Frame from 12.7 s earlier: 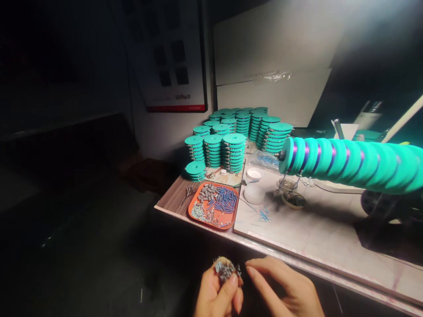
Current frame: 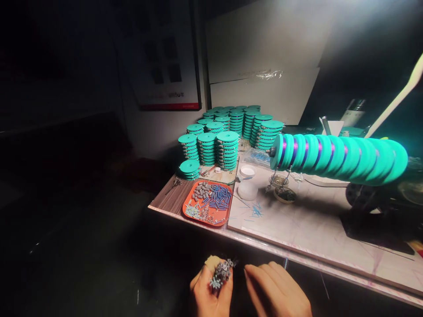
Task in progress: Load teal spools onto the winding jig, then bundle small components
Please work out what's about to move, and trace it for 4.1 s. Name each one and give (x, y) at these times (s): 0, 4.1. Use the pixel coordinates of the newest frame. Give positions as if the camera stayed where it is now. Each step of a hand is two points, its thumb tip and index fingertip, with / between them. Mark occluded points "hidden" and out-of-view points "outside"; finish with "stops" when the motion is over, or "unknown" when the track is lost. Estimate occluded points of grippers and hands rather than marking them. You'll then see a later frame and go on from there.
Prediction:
right hand: (253, 276)/(247, 274) (243, 277)/(236, 264)

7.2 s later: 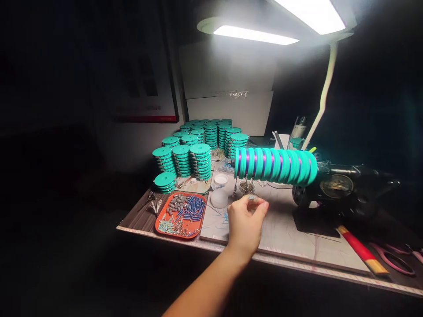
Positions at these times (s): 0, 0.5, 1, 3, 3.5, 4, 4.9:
bunch of small grey-blue beads on wire loops: hidden hidden (173, 287) (196, 281) (205, 288) (204, 287) (190, 292)

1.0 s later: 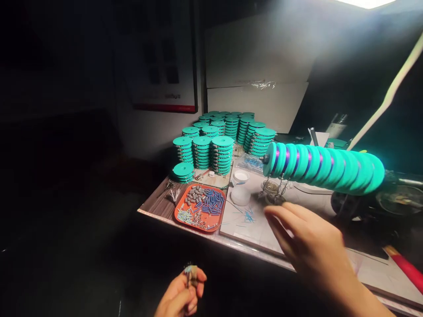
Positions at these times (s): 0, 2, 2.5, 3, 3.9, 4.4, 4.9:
bunch of small grey-blue beads on wire loops: (190, 274) (216, 274) (223, 282) (222, 280) (211, 284) (172, 252) (209, 269)
left hand: (199, 289)/(205, 281) (229, 272)/(223, 287) (227, 289)/(217, 276) (224, 293)/(222, 288) (231, 279)/(229, 289) (193, 247)/(194, 264) (217, 266)/(213, 281)

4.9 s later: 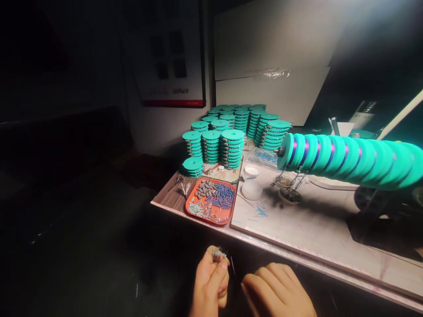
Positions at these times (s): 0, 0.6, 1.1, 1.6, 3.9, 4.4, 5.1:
bunch of small grey-blue beads on wire loops: (219, 256) (221, 257) (227, 265) hidden hidden hidden (203, 252)
left hand: (228, 253)/(223, 267) (232, 255)/(226, 270) (230, 274)/(222, 273) unknown
right hand: (248, 278)/(245, 287) (250, 278)/(245, 288) (251, 274)/(247, 285) (252, 269)/(248, 281) unknown

